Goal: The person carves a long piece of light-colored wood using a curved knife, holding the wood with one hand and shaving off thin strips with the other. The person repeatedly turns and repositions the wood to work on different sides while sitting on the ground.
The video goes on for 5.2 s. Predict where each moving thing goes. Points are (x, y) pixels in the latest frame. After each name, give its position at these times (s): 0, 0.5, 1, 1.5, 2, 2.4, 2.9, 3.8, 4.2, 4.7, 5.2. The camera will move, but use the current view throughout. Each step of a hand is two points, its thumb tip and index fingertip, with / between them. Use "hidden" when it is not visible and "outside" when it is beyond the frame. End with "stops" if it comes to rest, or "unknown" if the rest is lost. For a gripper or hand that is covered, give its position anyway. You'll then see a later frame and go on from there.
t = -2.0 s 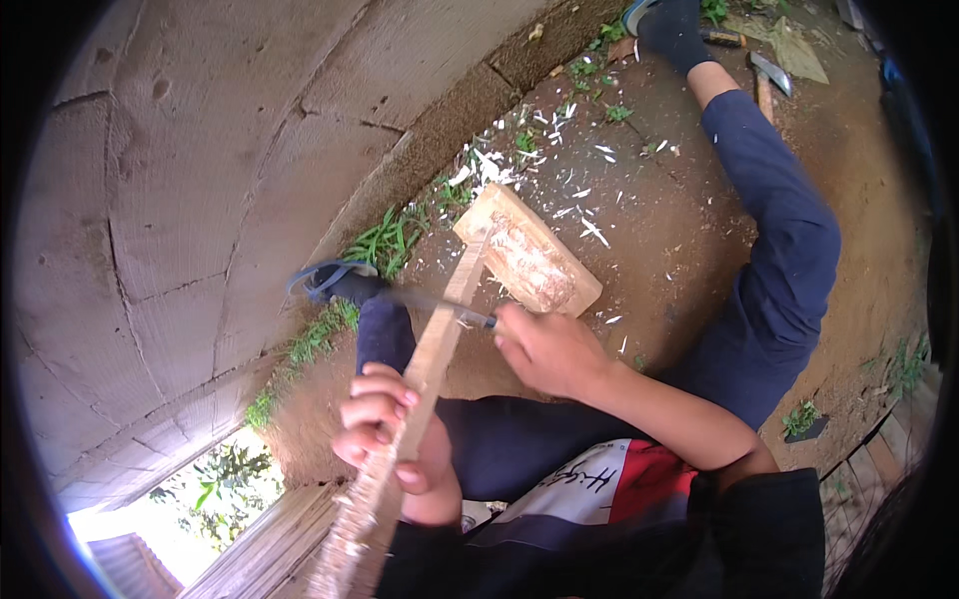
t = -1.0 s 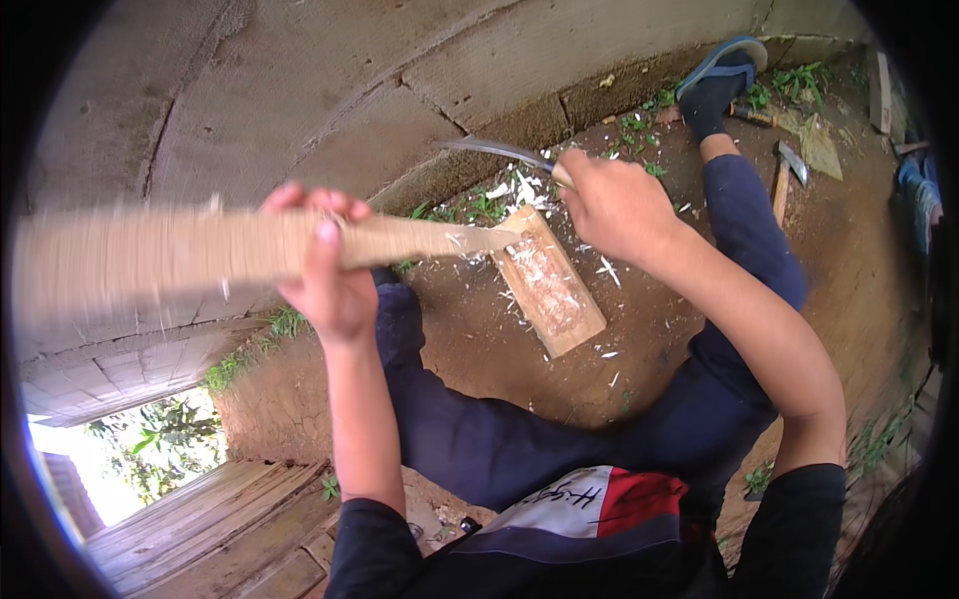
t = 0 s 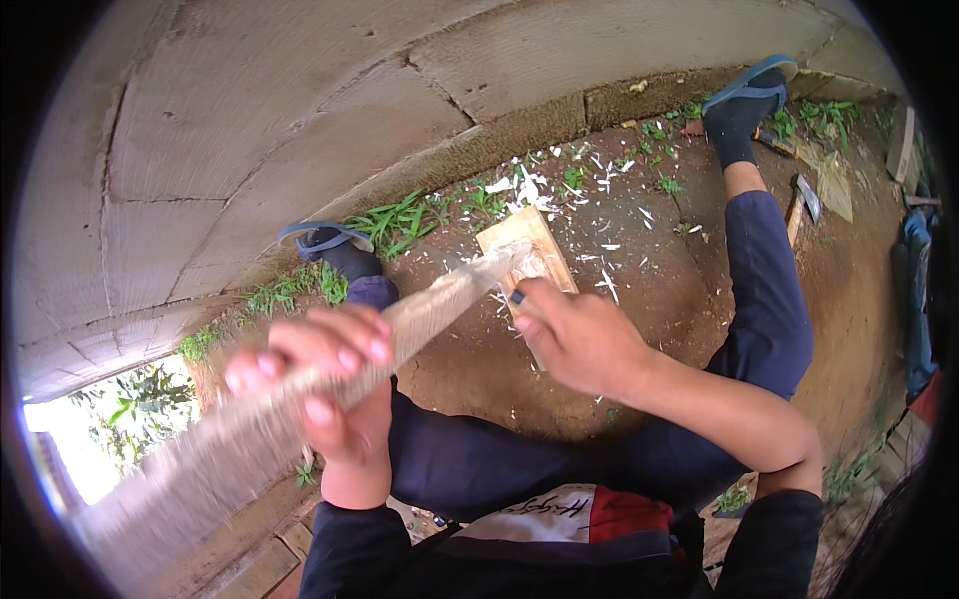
long light-colored piece of wood: (322, 386) (471, 399) (481, 361) (480, 370) (504, 405) (543, 399) (537, 477) (546, 456) (548, 453) (551, 458) (543, 450)
curved knife with wooden handle: (506, 289) (525, 318) (567, 293) (560, 311) (568, 301) (548, 378) (565, 350) (565, 317) (569, 300) (563, 312) (560, 320)
left hand: (322, 416)/(275, 361) (412, 439)/(398, 440) (403, 433)/(397, 437) (398, 422)/(394, 426) (392, 295)/(383, 295) (369, 240)/(358, 239) (364, 225)/(351, 224) (366, 227)/(349, 223) (364, 229)/(345, 224) (367, 232)/(345, 222) (337, 225)/(316, 220)
right hand: (536, 320)/(541, 301) (547, 344)/(568, 332) (582, 337)/(591, 315) (579, 337)/(583, 321) (588, 331)/(587, 315) (573, 345)/(567, 336) (580, 332)/(577, 321) (580, 326)/(576, 313) (573, 331)/(587, 311) (563, 332)/(584, 320) (561, 334)/(585, 322)

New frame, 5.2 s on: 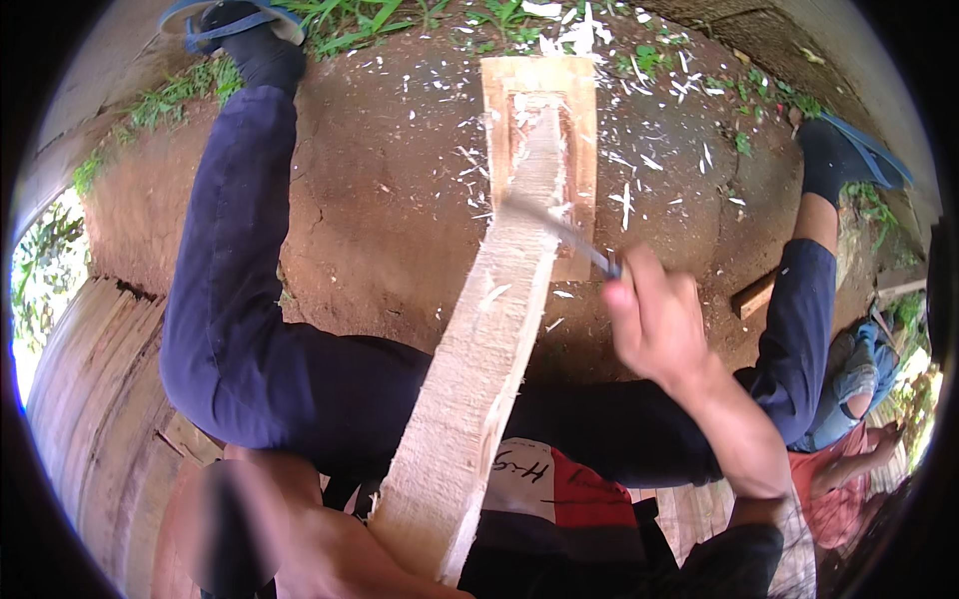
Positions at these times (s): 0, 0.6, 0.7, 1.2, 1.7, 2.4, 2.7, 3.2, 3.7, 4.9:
long light-colored piece of wood: (474, 374) (476, 379) (477, 380) (478, 380) (440, 350) (430, 350) (430, 353) (393, 548) (210, 422) (378, 305)
curved knife with wooden handle: (592, 255) (603, 238) (599, 246) (870, 317) (680, 244) (599, 241) (632, 196) (710, 210) (850, 356) (904, 335)
left hand: outside (274, 8)/outside (270, 10)/outside (262, 23)/(230, 8) (315, 296)/(261, 229) (344, 435)/(322, 415) (357, 481)/(346, 470) outside (151, 514)/(137, 409) (456, 145)/(476, 185)
right hand: (599, 287)/(619, 268) (605, 267)/(622, 258) (598, 285)/(616, 269) (790, 326)/(792, 255) (663, 302)/(678, 271) (610, 304)/(631, 290) (637, 283)/(644, 256) (706, 361)/(717, 319) (773, 422)/(775, 389) (846, 384)/(848, 337)

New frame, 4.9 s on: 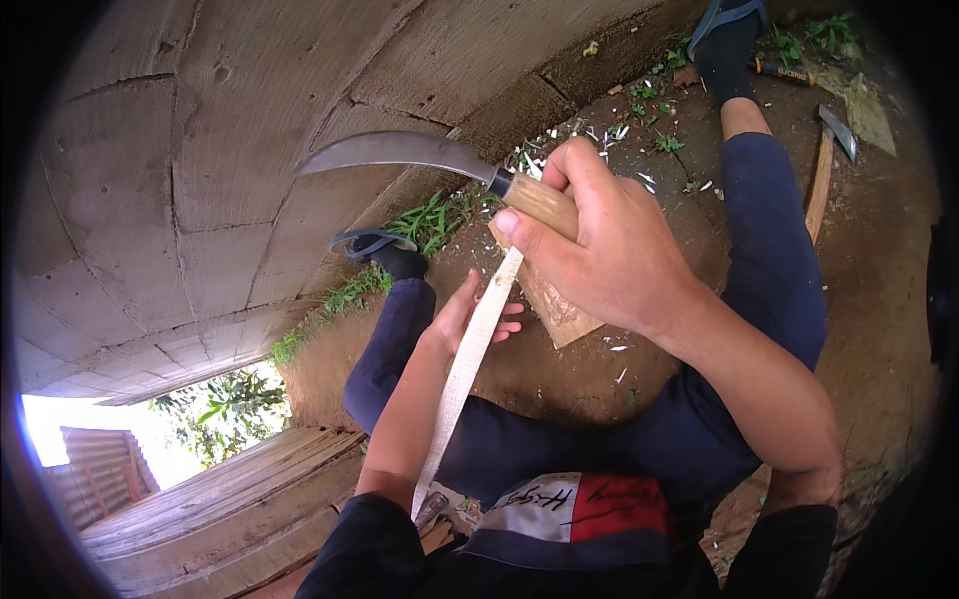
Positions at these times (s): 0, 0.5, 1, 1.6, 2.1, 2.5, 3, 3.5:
long light-colored piece of wood: (465, 371) (412, 314) (340, 293) (357, 305) (339, 286) (342, 282) (353, 282) (352, 289)
curved knife with wooden handle: (472, 166) (575, 52) (524, 128) (364, 143) (375, 192) (380, 195) (369, 189) (392, 220)
left hand: (477, 273)/(509, 292) (415, 263)/(422, 228) (307, 226)/(350, 191) (302, 232)/(345, 201) (279, 241)/(343, 208) (291, 241)/(347, 201) (358, 261)/(352, 207) (356, 266)/(359, 216)
right hand: (522, 214)/(554, 190) (576, 90)/(563, 87) (529, 153)/(540, 84) (411, 164)/(330, 164) (420, 215)/(348, 204) (424, 212)/(360, 202) (426, 191)/(358, 174) (434, 235)/(362, 219)

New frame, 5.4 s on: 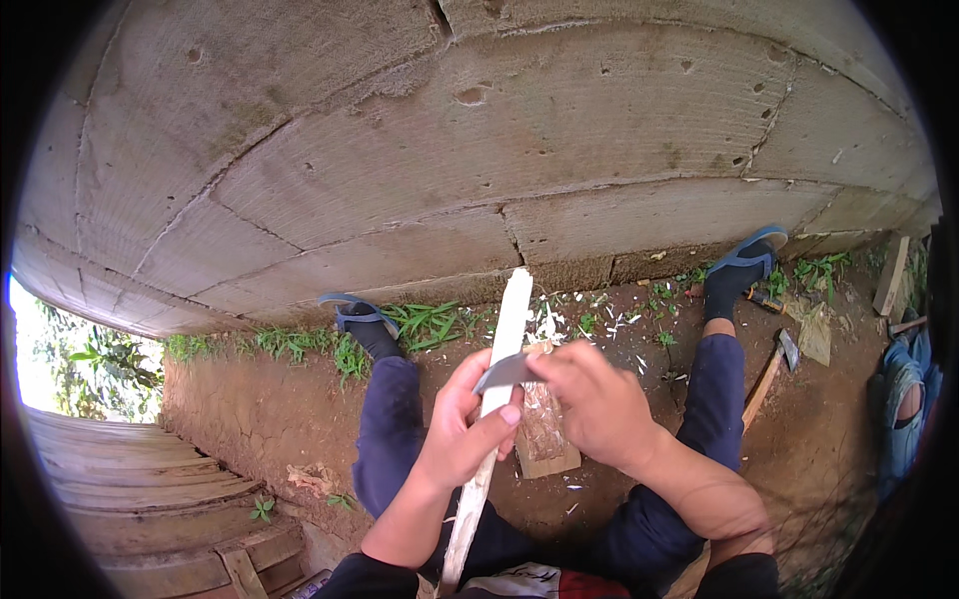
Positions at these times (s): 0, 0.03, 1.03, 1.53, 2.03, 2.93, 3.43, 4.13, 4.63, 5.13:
long light-colored piece of wood: (487, 427) (487, 427) (438, 439) (412, 417) (448, 396) (457, 422) (458, 413) (483, 419) (499, 411) (449, 396)
curved knife with wooden handle: (518, 368) (514, 376) (591, 352) (606, 333) (610, 335) (502, 327) (505, 341) (523, 326) (537, 291) (535, 302)
left hand: (522, 414)/(519, 353) (521, 411)/(517, 351) (449, 344)/(483, 329) (394, 331)/(448, 313) (433, 343)/(485, 350) (413, 327)/(483, 330) (415, 337)/(481, 323) (435, 342)/(518, 341) (444, 336)/(506, 334) (430, 339)/(465, 325)
right hand: (557, 386)/(537, 355) (555, 391)/(533, 361) (579, 303)/(580, 291) (609, 303)/(601, 297) (622, 315)/(602, 305) (531, 353)/(506, 321) (545, 362)/(506, 329) (573, 338)/(534, 304) (572, 321)/(544, 280) (554, 329)/(547, 292)

